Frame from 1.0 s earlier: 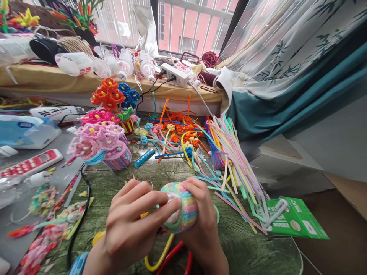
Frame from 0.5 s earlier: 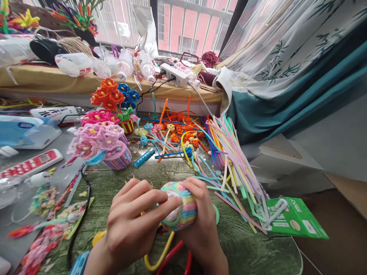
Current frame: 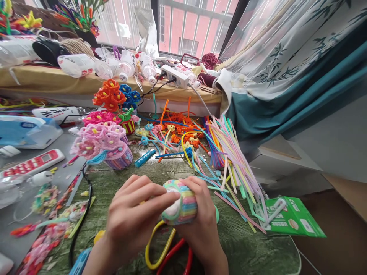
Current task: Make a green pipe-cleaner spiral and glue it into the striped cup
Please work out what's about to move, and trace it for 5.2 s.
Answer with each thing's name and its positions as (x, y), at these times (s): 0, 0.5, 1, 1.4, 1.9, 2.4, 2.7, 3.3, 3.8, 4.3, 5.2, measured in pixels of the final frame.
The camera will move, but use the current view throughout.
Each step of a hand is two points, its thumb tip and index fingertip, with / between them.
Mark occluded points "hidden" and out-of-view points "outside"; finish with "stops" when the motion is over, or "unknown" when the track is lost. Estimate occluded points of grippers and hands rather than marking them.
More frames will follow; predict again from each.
pastel striped pipe-cleaner cup: (179, 202) (176, 177) (172, 162) (172, 162) (172, 165) (172, 167) (171, 168) (172, 169) (174, 169) (174, 171) (176, 166)
left hand: (163, 198)/(176, 198) (170, 165)/(178, 160) (180, 158)/(177, 146) (181, 158)/(178, 147) (181, 162)/(178, 149) (181, 168)/(176, 150) (179, 170)/(177, 152) (180, 173)/(178, 152) (180, 176)/(178, 152) (179, 176)/(176, 153) (179, 169)/(171, 157)
right hand: (170, 208)/(181, 184) (169, 192)/(179, 160) (171, 170)/(173, 148) (170, 169)/(173, 149) (171, 171)/(173, 151) (168, 174)/(173, 154) (168, 175)/(172, 154) (167, 179)/(174, 157) (170, 182)/(176, 159) (173, 183)/(173, 161) (178, 182)/(177, 149)

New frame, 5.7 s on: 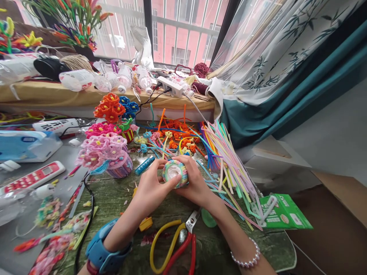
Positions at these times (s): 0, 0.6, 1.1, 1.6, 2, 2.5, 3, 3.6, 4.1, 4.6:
pastel striped pipe-cleaner cup: (175, 173) (175, 176) (177, 177) (179, 177) (179, 178) (181, 175) (178, 176) (180, 178) (179, 185) (179, 186)
left hand: (180, 175)/(170, 166) (181, 177)/(173, 167) (182, 181)/(173, 170) (182, 182)/(174, 170) (184, 184)/(175, 172) (182, 180)/(172, 170) (181, 179)/(172, 169) (181, 177)/(173, 173) (178, 175)/(168, 181) (184, 182)/(180, 166)
right hand: (178, 185)/(172, 162) (175, 186)/(173, 164) (177, 189)/(174, 166) (180, 191)/(175, 166) (181, 191)/(175, 167) (182, 191)/(184, 163) (182, 192)/(175, 162) (183, 195)/(175, 166) (182, 204)/(170, 171) (180, 205)/(170, 171)

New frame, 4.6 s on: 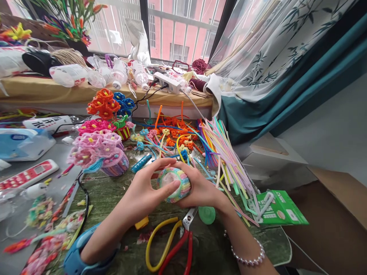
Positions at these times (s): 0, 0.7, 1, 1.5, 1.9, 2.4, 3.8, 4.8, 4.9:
left hand: (179, 179)/(176, 164) (178, 181)/(178, 163) (174, 165)/(175, 161) (176, 183)/(173, 187) (175, 182)/(172, 190) (170, 173)/(171, 172) (175, 179)/(176, 185) stops

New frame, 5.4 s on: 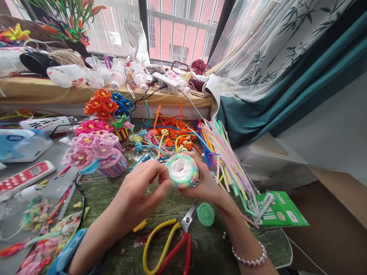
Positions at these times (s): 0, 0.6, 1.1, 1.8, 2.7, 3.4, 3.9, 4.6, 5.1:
pastel striped pipe-cleaner cup: (183, 171) (180, 174) (180, 173) (176, 178) (174, 177) (174, 177) (174, 178) (174, 180) (174, 181)
left hand: (165, 178)/(164, 186) (160, 167)/(153, 175) (159, 164)/(157, 166) (161, 167)/(160, 173) (158, 165)/(158, 167) (161, 166)/(161, 172) (162, 166)/(163, 158) (177, 176)/(173, 160) (177, 182)/(173, 160)
right hand: (177, 191)/(177, 158) (178, 191)/(176, 159) (178, 191)/(176, 159) (176, 195)/(170, 164) (176, 193)/(169, 164) (173, 190)/(167, 163) (173, 195)/(169, 163) (171, 196)/(168, 165) (174, 198)/(169, 166)

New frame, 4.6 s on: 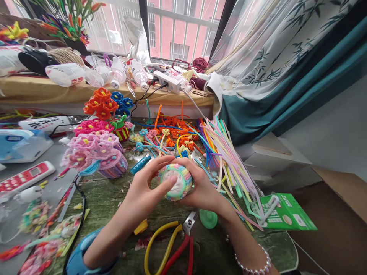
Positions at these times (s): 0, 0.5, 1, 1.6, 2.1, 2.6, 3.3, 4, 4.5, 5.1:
pastel striped pipe-cleaner cup: (175, 182) (176, 183) (176, 183) (184, 173) (189, 170) (190, 170) (191, 171) (189, 173) (180, 174) (170, 180)
left hand: (179, 178)/(175, 161) (179, 184)/(175, 161) (180, 187)/(176, 162) (169, 186)/(177, 188) (175, 192)/(183, 190) (181, 186)/(184, 189) (172, 180)/(179, 182) (167, 177)/(176, 178) (161, 167)/(166, 165) (162, 165)/(165, 167)
right hand: (173, 198)/(170, 166) (176, 200)/(170, 167) (177, 201)/(171, 168) (173, 188)/(189, 159) (175, 178)/(196, 155) (183, 173)/(198, 156) (179, 176)/(199, 155) (177, 180)/(194, 157) (171, 189)/(179, 160) (161, 201)/(167, 168)

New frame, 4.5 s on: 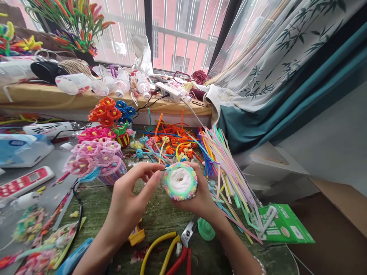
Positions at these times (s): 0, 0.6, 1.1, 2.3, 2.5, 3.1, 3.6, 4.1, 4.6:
pastel striped pipe-cleaner cup: (180, 182) (170, 188) (169, 189) (172, 184) (171, 181) (167, 191) stops
left hand: (162, 175)/(167, 173) (163, 173)/(166, 174) (173, 186)/(172, 173) (164, 174)/(168, 168) (160, 170)/(167, 170) (160, 176)/(163, 174) (158, 180)/(171, 180) (156, 186)/(173, 185) (155, 185)/(172, 184)
right hand: (171, 197)/(179, 168) (160, 209)/(167, 175) (164, 198)/(171, 177) (163, 202)/(171, 171) (162, 199)/(169, 170) (169, 206)/(170, 179) (174, 185)/(172, 175) (164, 207)/(165, 175) (163, 206)/(164, 176)

